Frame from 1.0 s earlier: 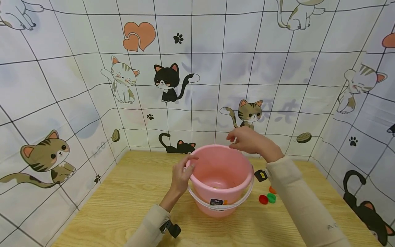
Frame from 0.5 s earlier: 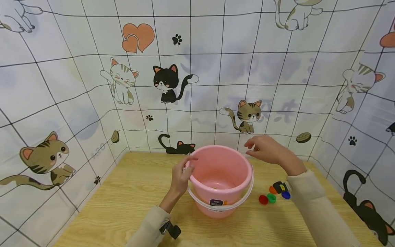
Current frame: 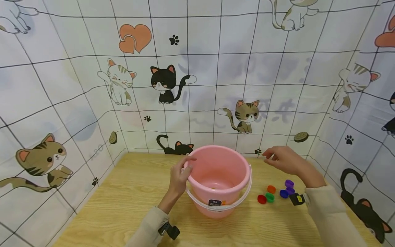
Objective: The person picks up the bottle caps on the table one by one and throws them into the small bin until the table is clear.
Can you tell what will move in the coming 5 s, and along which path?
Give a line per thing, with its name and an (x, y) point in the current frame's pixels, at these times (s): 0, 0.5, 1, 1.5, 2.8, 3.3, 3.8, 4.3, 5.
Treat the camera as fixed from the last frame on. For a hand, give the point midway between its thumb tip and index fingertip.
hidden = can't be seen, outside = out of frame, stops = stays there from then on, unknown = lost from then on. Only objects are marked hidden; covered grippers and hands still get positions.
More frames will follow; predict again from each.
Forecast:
purple bottle cap: (289, 183) (289, 183) (289, 183) hidden (288, 181) (286, 181) (284, 177) (279, 171) (272, 164)
right hand: (265, 160) (279, 171) (287, 178) (287, 179) (290, 183) (289, 182) (286, 177) (280, 172) (271, 165)

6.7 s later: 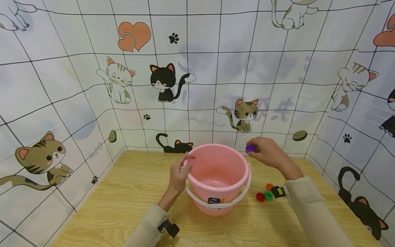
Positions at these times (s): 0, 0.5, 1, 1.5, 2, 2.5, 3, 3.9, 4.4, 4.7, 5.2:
purple bottle cap: (251, 149) (239, 146) (230, 140) (227, 138) (224, 136) (221, 136) stops
right hand: (250, 150) (239, 147) (229, 142) (226, 140) (223, 138) (220, 138) stops

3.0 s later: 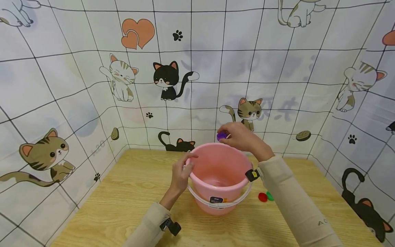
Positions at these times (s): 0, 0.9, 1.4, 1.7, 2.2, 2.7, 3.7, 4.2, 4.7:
purple bottle cap: (222, 137) (222, 137) (222, 138) (222, 137) (222, 137) (222, 138) (216, 166) (212, 181) (212, 181)
right hand: (221, 138) (221, 137) (222, 138) (221, 139) (221, 138) (221, 138) (221, 139) (227, 142) (243, 148)

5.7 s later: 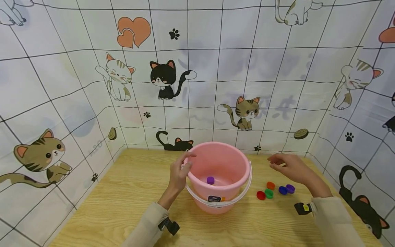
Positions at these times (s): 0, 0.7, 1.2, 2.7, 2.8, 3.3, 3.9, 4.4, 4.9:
right hand: (271, 164) (283, 175) (288, 179) (289, 187) stops

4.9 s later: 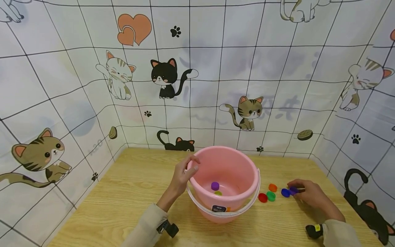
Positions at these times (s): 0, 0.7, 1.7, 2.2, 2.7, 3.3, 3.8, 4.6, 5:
purple bottle cap: (293, 190) (294, 189) (294, 185) (292, 183) (290, 182) (287, 181) stops
right hand: (294, 191) (294, 190) (294, 185) (292, 183) (290, 183) (287, 182) (286, 181) stops

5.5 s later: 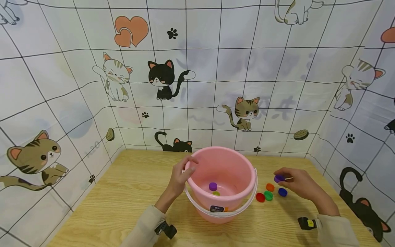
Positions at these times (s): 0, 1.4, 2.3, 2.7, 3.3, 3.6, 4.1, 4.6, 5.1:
purple bottle cap: (279, 179) (275, 179) (275, 178) (274, 177) (275, 177) (275, 176) (274, 175) (273, 171) (270, 168)
right hand: (278, 180) (273, 181) (274, 179) (273, 179) (274, 177) (273, 177) (274, 176) (272, 172) (269, 169)

